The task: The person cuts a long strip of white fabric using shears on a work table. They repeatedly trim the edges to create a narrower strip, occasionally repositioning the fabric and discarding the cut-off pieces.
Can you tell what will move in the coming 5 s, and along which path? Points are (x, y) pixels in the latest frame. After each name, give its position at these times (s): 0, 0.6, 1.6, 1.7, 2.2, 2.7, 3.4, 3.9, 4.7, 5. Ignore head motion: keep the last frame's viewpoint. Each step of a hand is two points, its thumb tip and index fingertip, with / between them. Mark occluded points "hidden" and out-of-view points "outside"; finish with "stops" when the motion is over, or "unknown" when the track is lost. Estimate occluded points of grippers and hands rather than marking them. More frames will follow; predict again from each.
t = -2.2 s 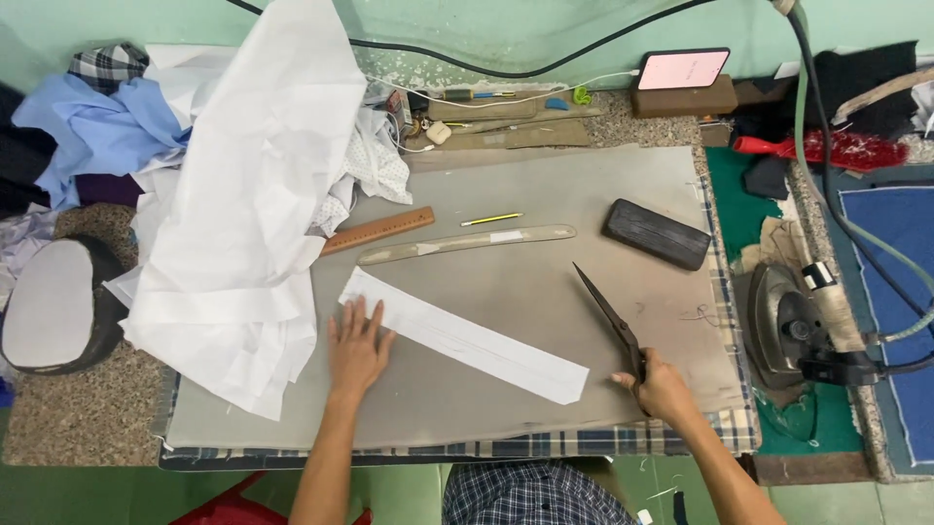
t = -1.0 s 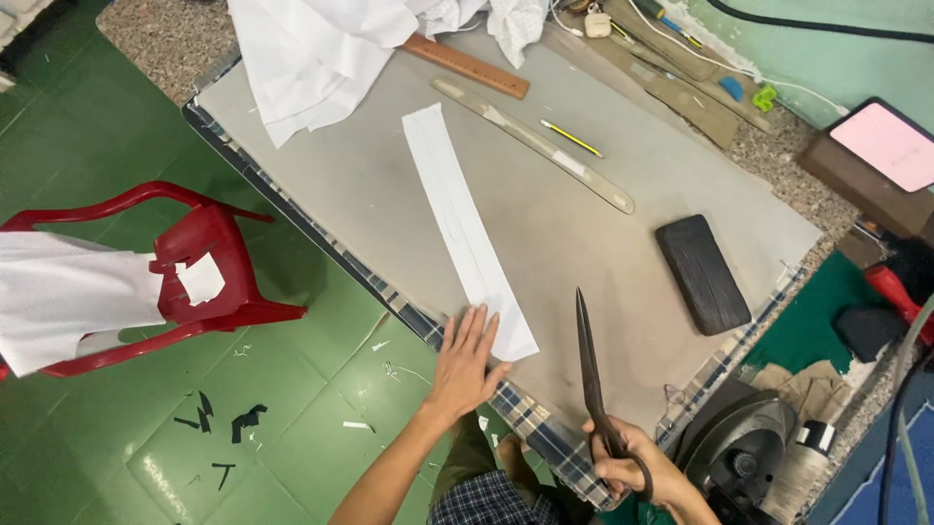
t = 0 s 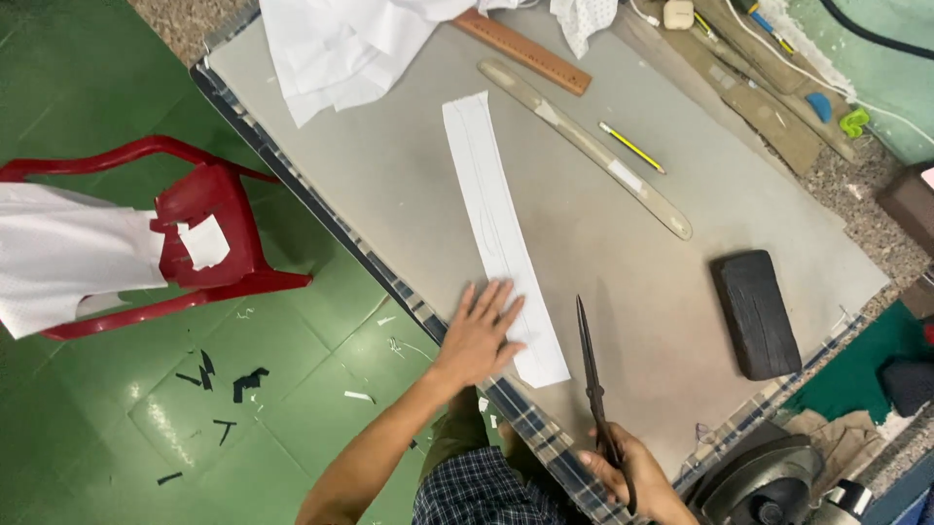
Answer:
large dark tailor's shears: (595, 397) (580, 454) (568, 458) (568, 458) (569, 453) (573, 454) (579, 455) (583, 453) (594, 454) (576, 421)
long white fabric strip: (498, 241) (503, 245) (503, 256) (504, 256) (504, 257) (503, 257) (502, 260) (504, 262) (504, 254) (501, 254)
left hand: (531, 343)/(525, 295) (509, 373)/(527, 378) (532, 393)/(536, 391) stops
right hand: (581, 451)/(586, 438) (597, 517)/(576, 500) (556, 508)/(551, 492) (556, 508)/(550, 490) (556, 503)/(551, 486) (561, 501)/(558, 494) (569, 500)/(567, 496) (577, 496)/(576, 499) (601, 504)/(596, 474) (576, 466)/(571, 459)

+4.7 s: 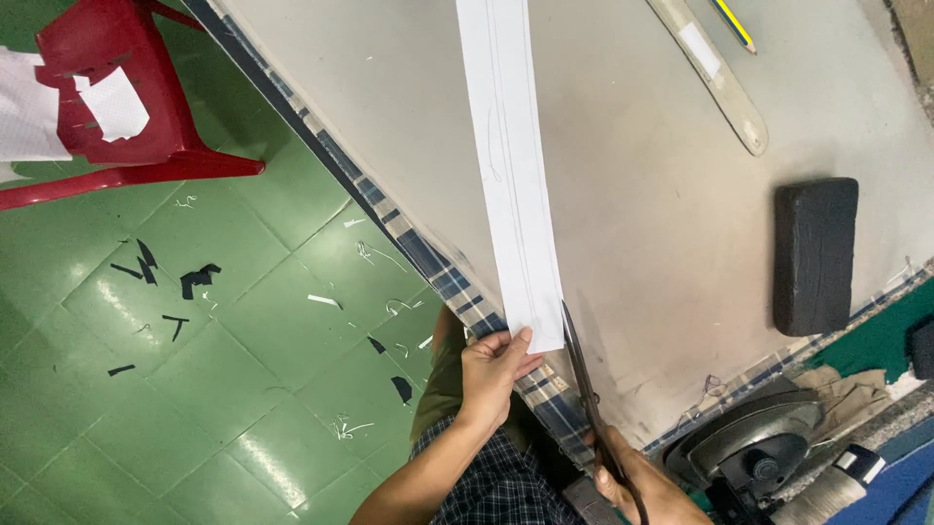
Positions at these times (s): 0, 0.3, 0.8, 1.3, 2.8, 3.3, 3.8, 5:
large dark tailor's shears: (590, 404) (575, 369) (572, 362) (571, 361) (558, 312) (560, 311) (550, 266) (546, 231)
long white fabric strip: (509, 153) (506, 153) (505, 151) (511, 156) (501, 135) stops
left hand: (526, 335)/(532, 335) (524, 334)/(530, 337) (524, 335)/(529, 337) (525, 335)/(530, 338) (517, 192)/(507, 127) (516, 191)/(506, 126) (513, 189)/(503, 124) (513, 186)/(499, 123)
right hand: (595, 463)/(587, 422) (574, 424)/(562, 407) (566, 416)/(559, 404) (566, 411)/(562, 408) (547, 358)/(540, 341) (550, 360)/(545, 368) (535, 314)/(538, 305) (533, 275)/(533, 266)

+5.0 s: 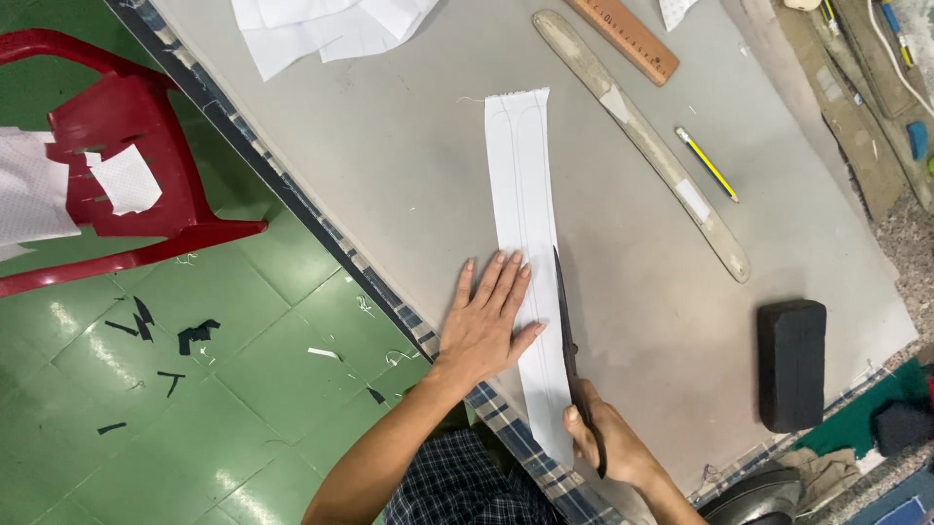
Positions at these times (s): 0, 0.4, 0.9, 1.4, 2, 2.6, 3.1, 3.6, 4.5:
large dark tailor's shears: (571, 357) (565, 339) (566, 339) (565, 338) (566, 340) (558, 292) (557, 289) (556, 289) (553, 258)
left hand: (545, 326)/(530, 266) (544, 310)/(529, 249) (532, 209)/(534, 150) (533, 207)/(534, 147) (532, 207)/(533, 147) (528, 201)/(530, 143) (528, 201)/(529, 142) (528, 200)/(528, 141) (533, 204)/(521, 136)
right hand: (566, 410)/(556, 380) (555, 389)/(549, 365) (553, 389)/(548, 378) (552, 382)/(550, 386) (560, 387)/(549, 377) (542, 337)/(544, 347) (540, 331)/(547, 348) (541, 330)/(549, 352) (540, 293)/(537, 320)

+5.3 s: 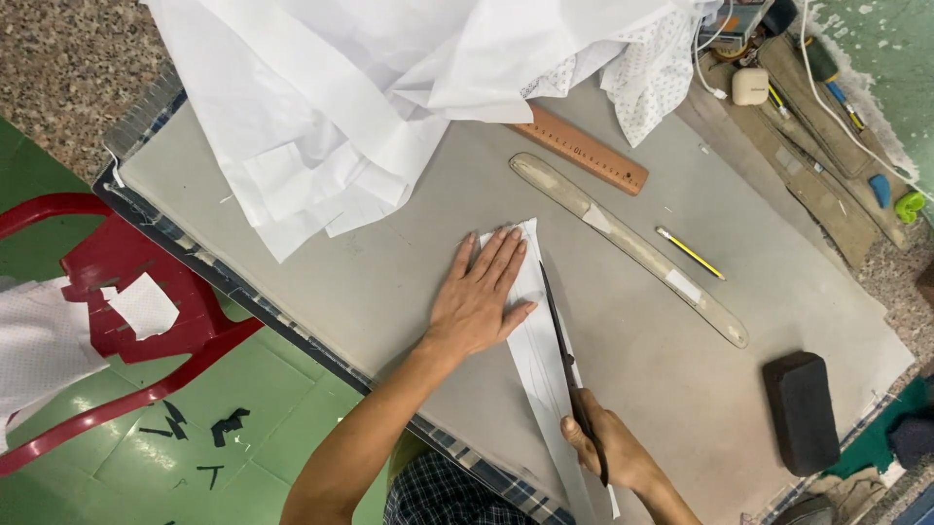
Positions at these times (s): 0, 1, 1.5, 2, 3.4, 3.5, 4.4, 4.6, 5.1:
large dark tailor's shears: (569, 366) (568, 360) (568, 362) (561, 329) (565, 324) (563, 322) (712, 470) (706, 469) (742, 478)
long white fabric strip: (541, 372) (539, 366) (540, 366) (540, 368) (543, 368) (547, 372) (553, 384) (552, 394) (546, 404)
left hand: (536, 305)/(524, 243) (537, 303)/(524, 242) (537, 305)/(524, 241) (536, 303)/(522, 241) (535, 305)/(522, 241) (535, 303)/(523, 240) (551, 358)/(533, 302) (534, 387)/(509, 338) (534, 390)/(510, 340)
right hand: (561, 420)/(569, 424) (560, 407)/(563, 414) (564, 411)/(573, 421) (557, 382)/(556, 377) (564, 371)/(573, 377) (562, 369)/(571, 375) (674, 491)/(672, 495) (670, 497)/(673, 493) (705, 489)/(691, 497)

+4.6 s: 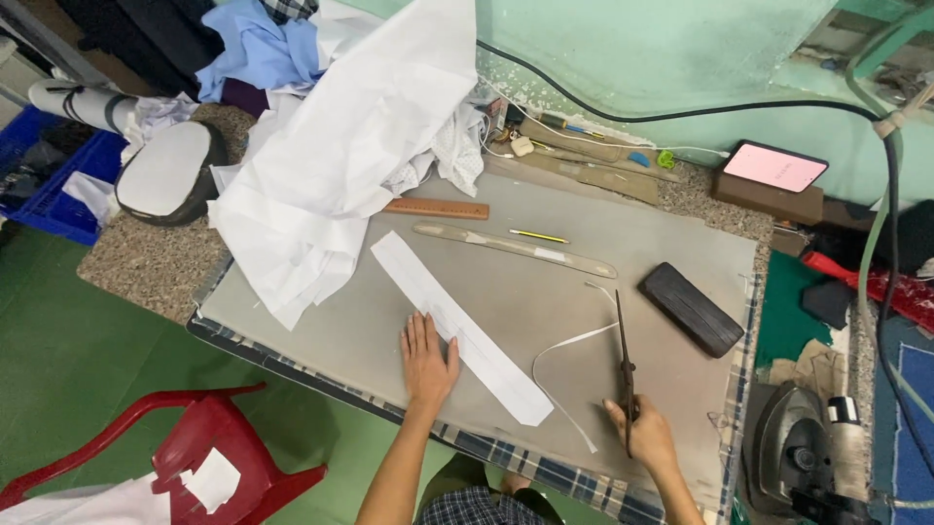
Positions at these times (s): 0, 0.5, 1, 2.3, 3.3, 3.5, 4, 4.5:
large dark tailor's shears: (628, 372) (628, 349) (576, 378) (648, 347) stops
thin white fabric offcut: (547, 350) (547, 350) (547, 350) (547, 350) (457, 355) (378, 417) hidden hidden
left hand: (454, 340)/(427, 314) (451, 338)/(422, 310) (449, 338)/(422, 310) (607, 367)/(620, 319) (437, 386)/(439, 385) (334, 449)/(327, 457) (540, 431)/(540, 378) (562, 315)/(565, 257)
right hand: (608, 401)/(626, 411) (608, 369)/(611, 387) (559, 420)/(587, 410) (627, 383)/(661, 371) (632, 378)/(664, 371) stops

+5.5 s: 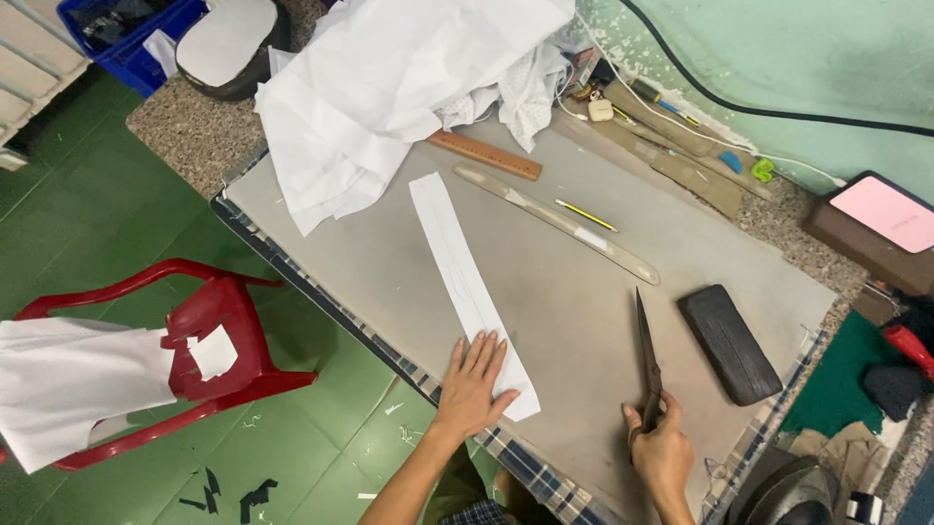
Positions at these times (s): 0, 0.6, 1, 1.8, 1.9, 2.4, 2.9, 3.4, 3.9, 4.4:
large dark tailor's shears: (651, 370) (646, 372) (642, 369) (596, 413) (584, 416) (569, 430) (554, 431) (547, 427) (584, 414) (538, 415)
left hand: (520, 390)/(504, 341) (464, 327)/(421, 290) (492, 359)/(481, 332) (529, 405)/(499, 359) (535, 410)/(498, 357) (519, 396)/(498, 357) stops
right hand: (629, 407)/(663, 398) (625, 409)/(659, 397) (623, 413)/(657, 397) (593, 467)/(589, 454) (583, 478)/(580, 461) (574, 472)/(571, 480) (556, 471)/(553, 477) (548, 464)/(548, 461) (592, 459)/(579, 461) (536, 452)/(538, 467)

